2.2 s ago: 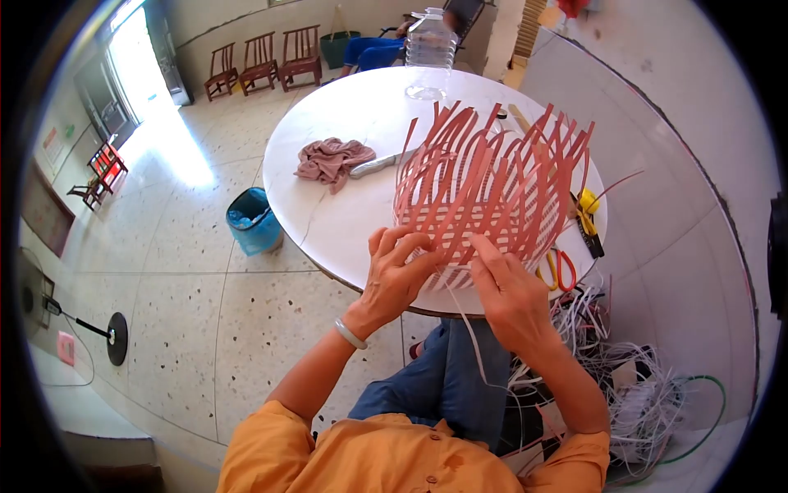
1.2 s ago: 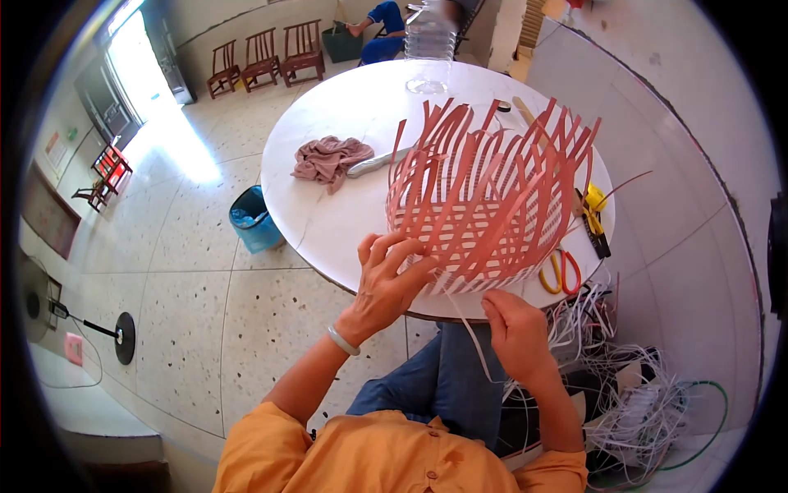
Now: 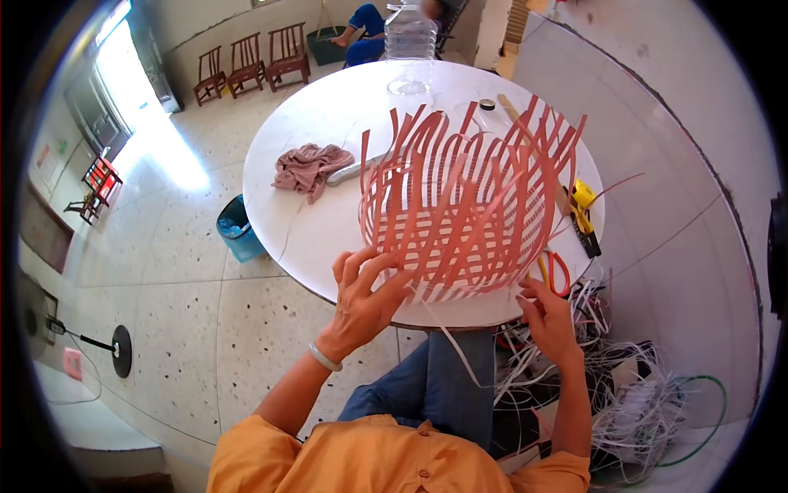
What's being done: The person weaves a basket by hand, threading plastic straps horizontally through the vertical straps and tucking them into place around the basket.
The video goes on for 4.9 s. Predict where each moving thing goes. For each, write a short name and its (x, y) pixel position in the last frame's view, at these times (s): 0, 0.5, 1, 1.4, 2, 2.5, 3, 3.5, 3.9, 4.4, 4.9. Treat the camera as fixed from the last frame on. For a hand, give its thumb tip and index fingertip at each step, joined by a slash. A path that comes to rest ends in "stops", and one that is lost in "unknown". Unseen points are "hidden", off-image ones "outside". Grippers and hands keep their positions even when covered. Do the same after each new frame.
long white plastic strap: (451, 336) (450, 341) (449, 339) (450, 337) (456, 332) (455, 317) (463, 332) (479, 310) (473, 307) (472, 326) (458, 301)
left hand: (400, 291)/(409, 273) (403, 294)/(409, 275) (401, 291)/(406, 273) (404, 294)/(410, 271) (403, 293)/(410, 270) (402, 291)/(404, 268) (403, 292)/(406, 270) (452, 289)/(415, 257) (446, 293)/(419, 261) (424, 299)/(403, 263) (391, 288)/(400, 264)
right hand: (524, 301)/(522, 289) (504, 300)/(499, 287) (547, 271)/(542, 266) (551, 296)/(554, 282) (479, 304)/(480, 274) (455, 322)/(457, 303) (469, 290)/(461, 281) (467, 280)/(460, 284) (461, 280)/(458, 294) (475, 309)/(477, 291) (459, 310)/(459, 305)

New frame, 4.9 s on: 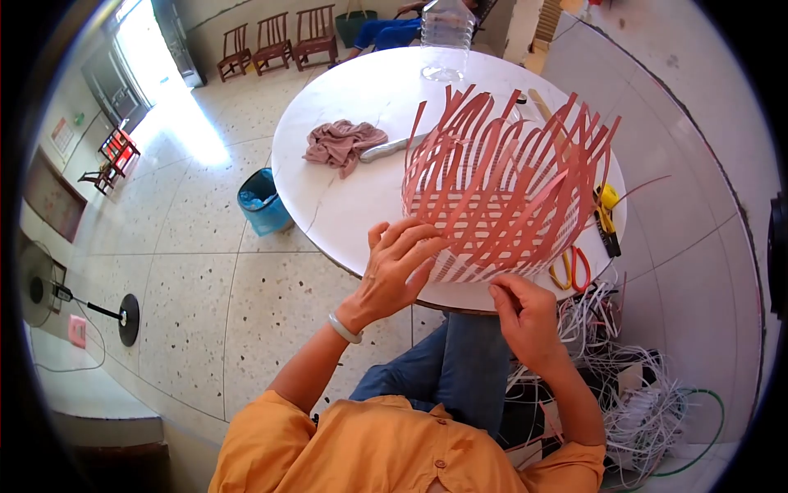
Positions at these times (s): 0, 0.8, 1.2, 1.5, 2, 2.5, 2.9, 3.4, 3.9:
long white plastic strap: (490, 282) (465, 266) (462, 265) (459, 264) (483, 271) (478, 261) (464, 271) (494, 271) (502, 276)
left hand: (426, 264)/(439, 241) (423, 264)/(438, 242) (427, 271)/(435, 246) (426, 268)/(434, 244) (426, 269)/(444, 247) (430, 273)/(444, 246) (438, 276)/(447, 246) (434, 277)/(446, 245) (426, 279)/(442, 247)
right hand: (493, 290)/(494, 285) (471, 250)/(470, 231) (444, 279)/(448, 262) (466, 273)/(475, 263) (498, 293)/(493, 274) (497, 282)/(495, 262) (467, 298)/(475, 285) (513, 287)/(513, 276) (517, 286)/(518, 276)

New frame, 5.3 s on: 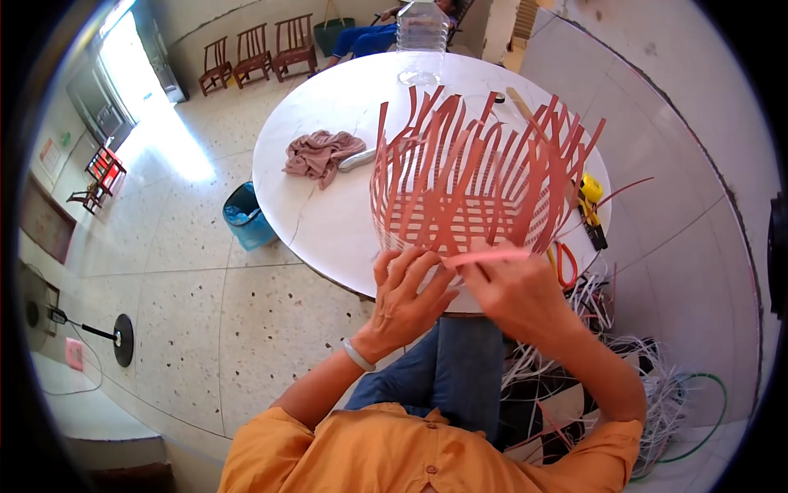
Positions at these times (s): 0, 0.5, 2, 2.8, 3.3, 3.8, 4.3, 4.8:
long white plastic strap: hidden (495, 272) (509, 320) (502, 336) (494, 343) stops
left hand: (445, 291)/(450, 268) (443, 274)/(445, 263) (458, 289)/(476, 274) (462, 295)/(473, 292) (464, 302)/(475, 294) (459, 297)/(473, 287) (457, 291)/(470, 286) (462, 289)/(470, 286)
right hand: (482, 281)/(476, 260) (521, 286)/(519, 277) (510, 332)/(517, 341) (527, 287)/(528, 282) (518, 276)/(516, 255) (490, 300)/(490, 278) (553, 277)/(553, 276) (578, 275)/(574, 268)

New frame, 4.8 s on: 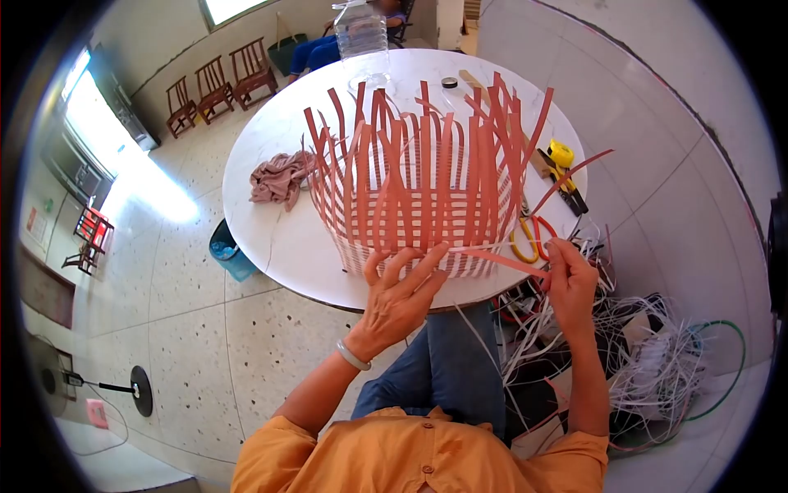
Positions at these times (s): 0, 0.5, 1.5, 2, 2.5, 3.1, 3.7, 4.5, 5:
long white plastic strap: (478, 336) (481, 334) (474, 335) (477, 339) (480, 340) (478, 343) (478, 344) (492, 325) (463, 285)
left hand: (430, 284)/(436, 280) (431, 285)/(439, 278) (432, 288)/(442, 282) (429, 286)/(439, 281) (430, 288)/(439, 282) (428, 286)/(436, 282) (428, 287)/(437, 281) (425, 283)/(441, 270) (406, 278)/(411, 254)
right hand: (551, 248)/(546, 241) (543, 245)/(531, 253) (497, 269)/(494, 254) (538, 232)/(543, 236) (521, 258)/(522, 255) (541, 259)/(545, 253) (550, 245)/(549, 249) (498, 278)/(494, 247) (458, 294)/(460, 280)

